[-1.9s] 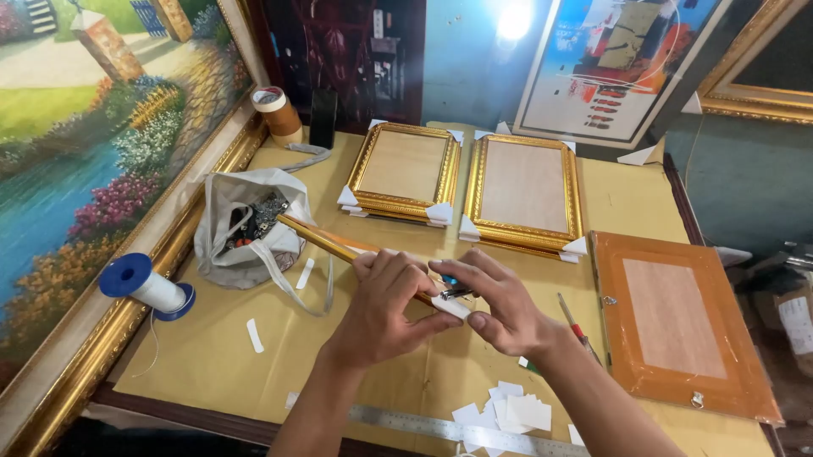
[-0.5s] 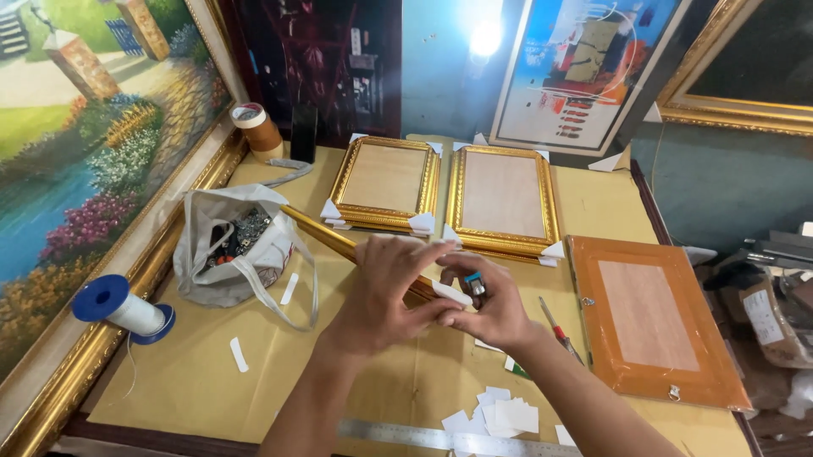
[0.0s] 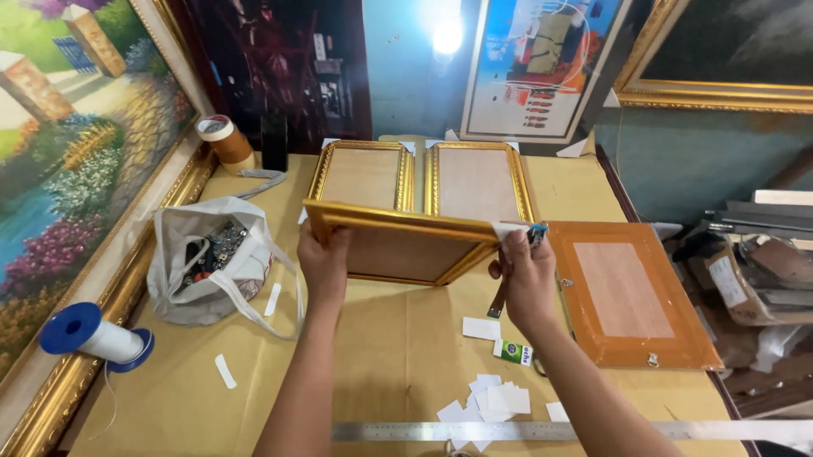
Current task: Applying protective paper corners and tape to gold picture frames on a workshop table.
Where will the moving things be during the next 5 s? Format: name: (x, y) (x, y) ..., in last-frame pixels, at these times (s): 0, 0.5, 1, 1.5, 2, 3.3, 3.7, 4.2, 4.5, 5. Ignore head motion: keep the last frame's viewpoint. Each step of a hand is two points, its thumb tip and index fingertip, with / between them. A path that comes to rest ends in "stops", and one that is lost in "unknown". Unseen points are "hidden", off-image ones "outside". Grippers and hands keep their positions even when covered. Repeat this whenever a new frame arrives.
gold picture frame: (400, 244) (360, 301) (365, 306) (368, 299) (370, 301) (373, 286) (370, 289) (370, 302) (367, 315) (374, 336)
blue and metal stapler: (518, 264) (508, 331) (501, 383) (536, 322) (500, 273) (521, 272) (502, 284) (517, 315) (538, 325) (536, 333)
white paper corner: hidden hidden (496, 404) (506, 338) (473, 275) (477, 248) (476, 251) (480, 269) (487, 293) (495, 328)
left hand: (349, 229)/(331, 217) (432, 292)/(422, 271) (440, 295)/(429, 273) (445, 295)/(440, 259) (464, 279)/(470, 265) (478, 252)/(465, 245) (481, 256)/(469, 251) (483, 275)/(477, 265) (491, 298)/(481, 288) (499, 332)/(488, 321)
right hand: (514, 226)/(503, 244) (490, 349)/(494, 336) (497, 406)/(494, 383) (510, 324)/(510, 314) (478, 262)/(475, 247) (495, 257)/(499, 256) (482, 270)/(488, 257) (485, 284)/(491, 288) (520, 292)/(504, 282) (519, 309)/(514, 307)

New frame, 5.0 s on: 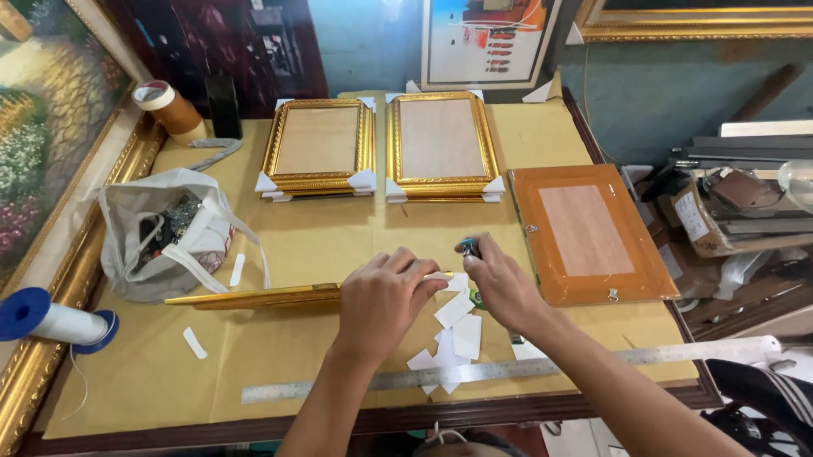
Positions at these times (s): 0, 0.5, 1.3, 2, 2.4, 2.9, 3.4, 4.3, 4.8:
gold picture frame: (315, 296) (320, 319) (322, 318) (315, 324) (313, 324) (311, 318) (298, 281) (308, 270) (306, 296)
blue and metal stapler: (485, 279) (453, 300) (450, 308) (460, 295) (444, 308) (440, 302) (468, 265) (440, 238) (474, 270)
white paper corner: (438, 277) hidden hidden hidden hidden hidden (422, 269) (422, 246) (428, 292)
left hand: (442, 281)/(432, 271) (458, 329)/(437, 309) (457, 328)/(435, 311) (452, 335)/(433, 318) (452, 334)/(428, 316) (447, 322)/(426, 307) (416, 260)/(403, 268) (415, 242)/(417, 234) (419, 290)/(411, 286)
right hand: (467, 257)/(465, 256) (449, 329)/(446, 285) (442, 331)/(451, 299) (466, 304)/(459, 300) (454, 334)/(433, 302) (443, 316)/(436, 299) (444, 270)/(445, 252) (426, 249)/(430, 240) (448, 232)/(446, 255)

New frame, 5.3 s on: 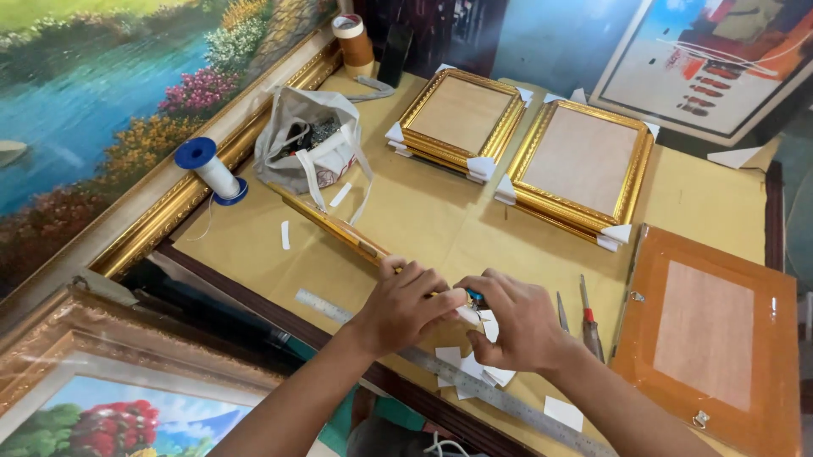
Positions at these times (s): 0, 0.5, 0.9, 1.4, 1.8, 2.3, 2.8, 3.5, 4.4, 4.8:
gold picture frame: (368, 254) (373, 249) (381, 237) (379, 223) (378, 219) (380, 219) (399, 217) (439, 175) (453, 210) (457, 205)
blue and metal stapler: (476, 300) (470, 302) (488, 279) (482, 270) (478, 269) (475, 267) (534, 254) (587, 302) (532, 333) (602, 317)
white paper corner: (467, 314) (466, 313) (470, 292) (477, 287) (476, 281) (476, 277) (492, 242) (547, 239) hidden hidden
white paper corner: hidden hidden hidden hidden hidden hidden hidden hidden (510, 343) (567, 307)
left hand: (464, 315)/(453, 300) (459, 309)/(452, 300) (465, 295)/(461, 278) (469, 286)/(467, 267) (471, 283)/(469, 248) (474, 281)/(482, 246) (420, 203)/(407, 164) (407, 124)/(377, 130) (516, 197)/(491, 166) (525, 190)/(506, 157)
right hand: (466, 333)/(461, 285) (467, 321)/(462, 292) (506, 281)/(472, 286) (464, 305)/(468, 259) (471, 284)/(466, 253) (468, 281)/(461, 262) (507, 236)/(507, 232) (557, 276)/(571, 279) (506, 340)/(520, 347) (575, 294)/(572, 305)

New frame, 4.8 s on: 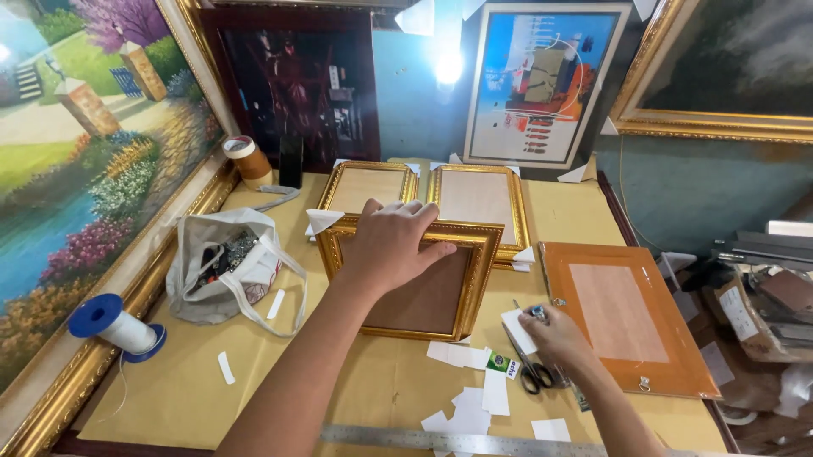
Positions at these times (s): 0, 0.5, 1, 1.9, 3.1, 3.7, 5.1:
gold picture frame: (406, 277) (403, 274) (405, 256) (406, 258) (388, 309) (399, 366) (396, 376)
blue and metal stapler: (546, 328) (545, 240) (533, 257) (524, 260) (557, 340) (506, 370) (519, 382)
white paper corner: (323, 221) (325, 216) (331, 204) (330, 207) (306, 286) (294, 375) (291, 401)
white paper corner: (518, 330) (492, 239) (493, 225) (489, 216) (499, 300) (505, 400) (507, 428)
left hand: (456, 248)/(431, 227) (488, 264)/(486, 217) (484, 216)/(482, 207) (497, 223)/(465, 218) (498, 308)/(491, 297) (512, 406)/(493, 378) (499, 430)/(488, 402)
right hand: (519, 316)/(521, 326) (502, 243)/(512, 225) (501, 234)/(515, 234) (498, 235)/(507, 227) (546, 285)/(545, 298) (509, 411)/(504, 358) (525, 417)/(506, 377)

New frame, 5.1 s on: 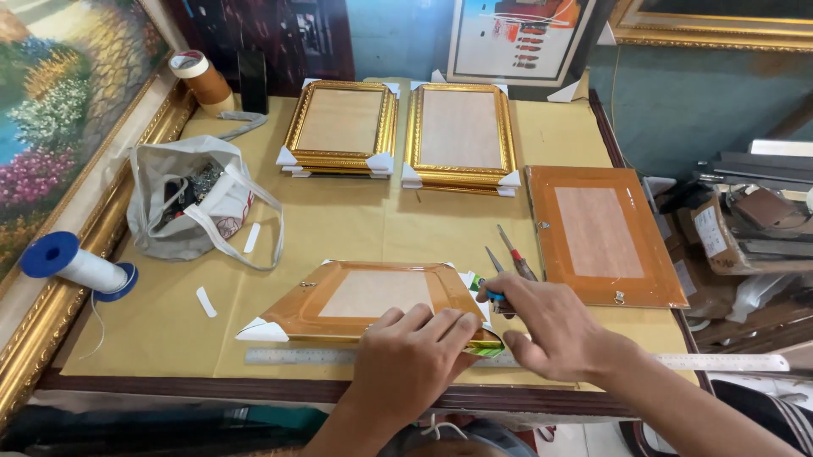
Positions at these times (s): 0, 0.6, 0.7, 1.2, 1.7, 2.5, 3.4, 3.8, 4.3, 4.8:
gold picture frame: (372, 302) (369, 303) (370, 302) (367, 292) (345, 248) (380, 204) (361, 208) (353, 250) (349, 268) (350, 257)
blue and metal stapler: (499, 302) (481, 313) (482, 313) (484, 303) (510, 268) (496, 192) (522, 225) (465, 244) (451, 270) (450, 265)
white paper corner: (262, 331) (260, 328) (261, 327) (255, 308) (238, 218) (281, 134) (261, 162) (245, 220) (238, 247) (243, 236)
white paper corner: (486, 345) (485, 339) (486, 339) (480, 324) (465, 257) (469, 182) (469, 213) (459, 274) (452, 290) (453, 280)
left hand: (478, 347)/(467, 322) (484, 345)/(467, 315) (482, 345)/(467, 315) (478, 330)/(467, 303) (467, 252)/(448, 259) (470, 166)/(457, 151) (459, 207)/(461, 195) (452, 272)/(440, 260) (447, 291)/(436, 275) (448, 278)/(435, 268)
right hand: (504, 334)/(486, 298) (494, 344)/(473, 298) (492, 341)/(475, 301) (488, 329)/(471, 294) (473, 270)/(501, 242) (473, 185)/(479, 170) (508, 190)/(507, 209) (468, 285)/(442, 238) (450, 294)/(430, 261) (452, 287)/(431, 259)

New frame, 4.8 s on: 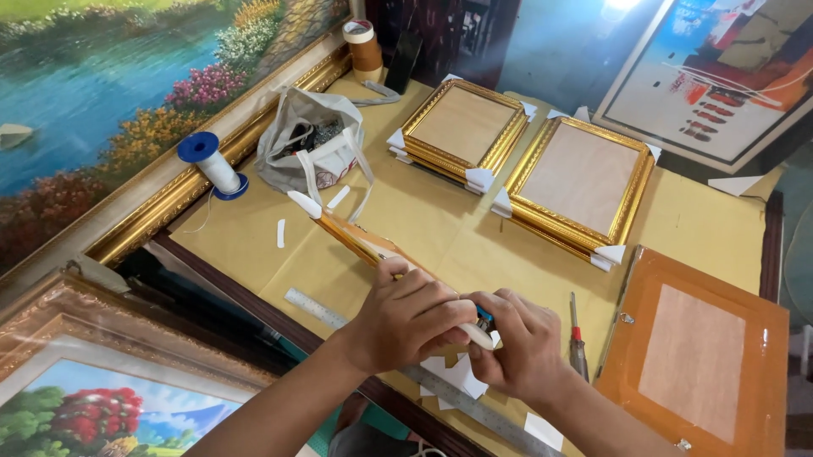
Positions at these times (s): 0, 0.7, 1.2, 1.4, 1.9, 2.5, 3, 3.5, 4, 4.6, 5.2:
gold picture frame: (387, 264) (398, 254) (396, 253) (395, 251) (398, 244) (447, 219) (462, 220) (389, 167) (414, 210) (429, 214) (448, 211)
blue and metal stapler: (484, 317) (527, 282) (485, 293) (483, 292) (481, 294) (572, 253) (584, 258) (527, 318) (520, 368) (594, 352) (568, 324)
white paper corner: (305, 204) (319, 192) (317, 188) (316, 186) (319, 178) (379, 121) (427, 115) (292, 123) (356, 146) (362, 139) (355, 126)
white paper corner: (476, 335) (488, 321) (485, 318) (484, 315) (484, 310) (541, 235) (585, 221) (490, 155) (530, 239) (551, 242) (558, 233)
white paper piece: hidden hidden hidden hidden hidden hidden hidden hidden (499, 359) (575, 343) (528, 338)
left hand: (467, 332)/(464, 313) (483, 318)/(477, 304) (480, 319)/(465, 297) (478, 316)/(464, 289) (485, 313)/(489, 268) (399, 172)/(369, 130) (414, 163)/(419, 178) (436, 162)/(418, 156) (482, 231)/(476, 203) (495, 228)/(494, 201) (486, 223)/(483, 192)
right hand: (473, 341)/(469, 301) (528, 281)/(507, 303) (472, 321)/(467, 281) (474, 319)/(468, 277) (477, 313)/(471, 282) (535, 240)/(548, 244) (583, 231)/(585, 231) (499, 314)/(522, 306) (478, 358)/(516, 369) (568, 332)/(583, 341) (522, 315)/(552, 302)

